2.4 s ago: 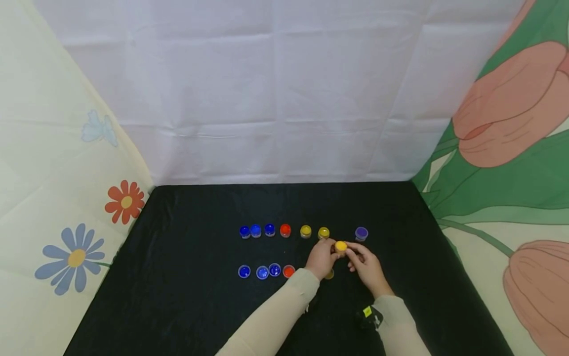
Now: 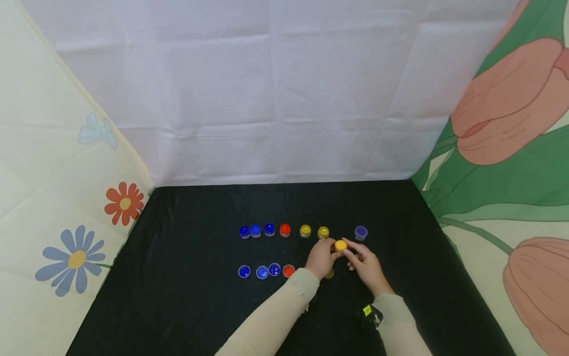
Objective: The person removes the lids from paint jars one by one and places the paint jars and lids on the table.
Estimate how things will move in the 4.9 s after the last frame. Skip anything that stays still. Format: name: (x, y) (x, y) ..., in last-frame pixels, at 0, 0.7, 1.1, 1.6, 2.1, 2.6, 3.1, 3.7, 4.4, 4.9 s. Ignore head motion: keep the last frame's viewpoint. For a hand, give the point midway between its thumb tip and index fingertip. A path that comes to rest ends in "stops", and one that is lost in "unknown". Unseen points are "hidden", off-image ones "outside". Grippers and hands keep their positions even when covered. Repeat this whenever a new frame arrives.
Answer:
yellow paint jar: (340, 250) (339, 250) (341, 250) (343, 250) (343, 240) stops
yellow paint jar lid: (340, 244) (342, 244) (345, 243) (358, 247) (351, 262) (344, 270) (344, 271) stops
purple paint jar: (360, 234) (360, 234) (360, 234) (360, 234) (360, 234) (360, 234) (360, 234) (360, 234) (361, 237) (361, 250)
purple paint jar lid: (361, 230) (361, 230) (361, 230) (361, 230) (361, 230) (361, 230) (361, 230) (361, 230) (361, 232) (363, 244)
left hand: (351, 250) (351, 251) (352, 251) (355, 253) (354, 243) (352, 236) (352, 240) (364, 251) (371, 243) (372, 252)
right hand: (356, 245) (355, 246) (359, 244) (370, 248) (363, 264) (355, 273) (356, 274) (371, 261) (379, 240) (381, 250)

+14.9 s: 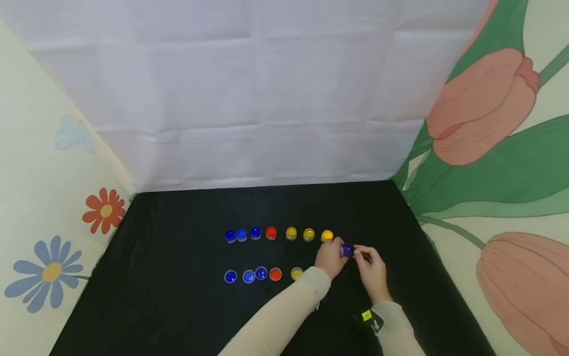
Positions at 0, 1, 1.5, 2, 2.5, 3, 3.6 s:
purple paint jar: (346, 253) (344, 251) (344, 252) (343, 249) (346, 251) (348, 245) (350, 240)
purple paint jar lid: (348, 248) (348, 248) (348, 250) (354, 249) (358, 250) (357, 268) (354, 271)
left hand: (358, 252) (355, 252) (353, 252) (356, 252) (357, 250) (357, 244) (355, 240)
right hand: (368, 251) (354, 250) (353, 251) (357, 248) (371, 253) (365, 268) (363, 271)

